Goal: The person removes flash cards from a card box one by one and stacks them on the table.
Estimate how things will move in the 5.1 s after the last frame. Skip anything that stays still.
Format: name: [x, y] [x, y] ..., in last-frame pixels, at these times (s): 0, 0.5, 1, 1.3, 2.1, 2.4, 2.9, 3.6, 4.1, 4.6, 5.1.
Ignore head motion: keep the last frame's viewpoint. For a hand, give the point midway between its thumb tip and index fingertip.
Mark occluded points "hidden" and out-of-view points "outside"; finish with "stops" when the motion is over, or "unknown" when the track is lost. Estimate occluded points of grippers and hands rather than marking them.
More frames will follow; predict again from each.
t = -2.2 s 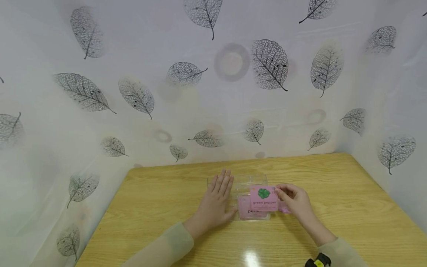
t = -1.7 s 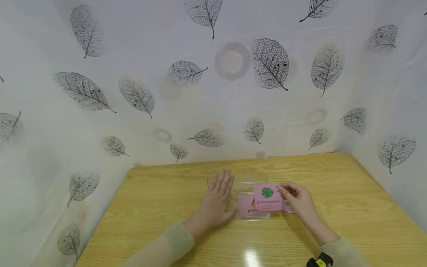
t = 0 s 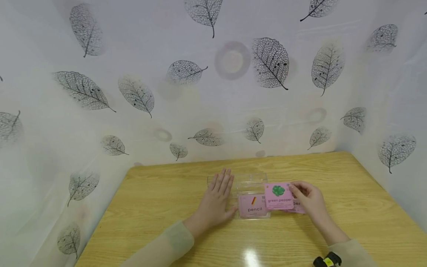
pink green pepper flash card: [279, 197] [283, 195] [289, 195] [291, 196] [293, 197] [294, 198] [295, 200] [293, 199] [293, 200] [289, 203] [289, 203]
right hand: [290, 186] [295, 186] [300, 186] [302, 187] [304, 187] stops

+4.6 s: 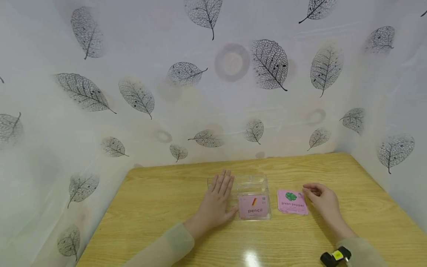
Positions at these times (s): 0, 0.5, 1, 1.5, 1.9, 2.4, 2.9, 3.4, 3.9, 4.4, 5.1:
right hand: [305, 189] [305, 187] [305, 187] [301, 187] [297, 188] [291, 190] [287, 191] [282, 192] [276, 193] [272, 195] [268, 197]

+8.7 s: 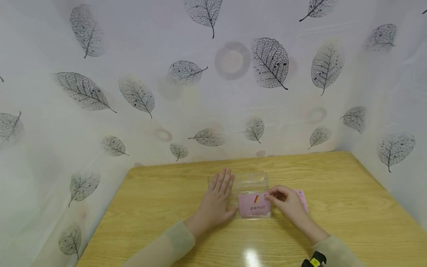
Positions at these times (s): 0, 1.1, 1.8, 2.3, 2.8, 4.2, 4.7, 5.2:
pink pencil flash card: [256, 204] [258, 199] [260, 197] [264, 197] [269, 197] [280, 195] [285, 194] [288, 193]
right hand: [266, 196] [268, 192] [271, 190] [275, 189] [279, 187] [289, 184] [295, 183] [298, 183]

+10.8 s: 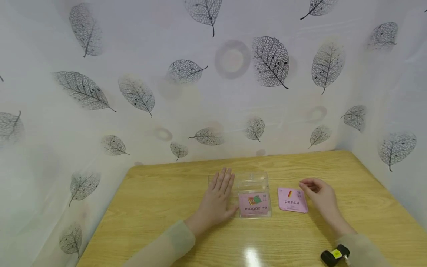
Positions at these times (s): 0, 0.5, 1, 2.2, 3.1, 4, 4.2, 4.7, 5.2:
right hand: [301, 185] [298, 185] [294, 185] [285, 188] [278, 191] [272, 194] [272, 194] [270, 195] [268, 195]

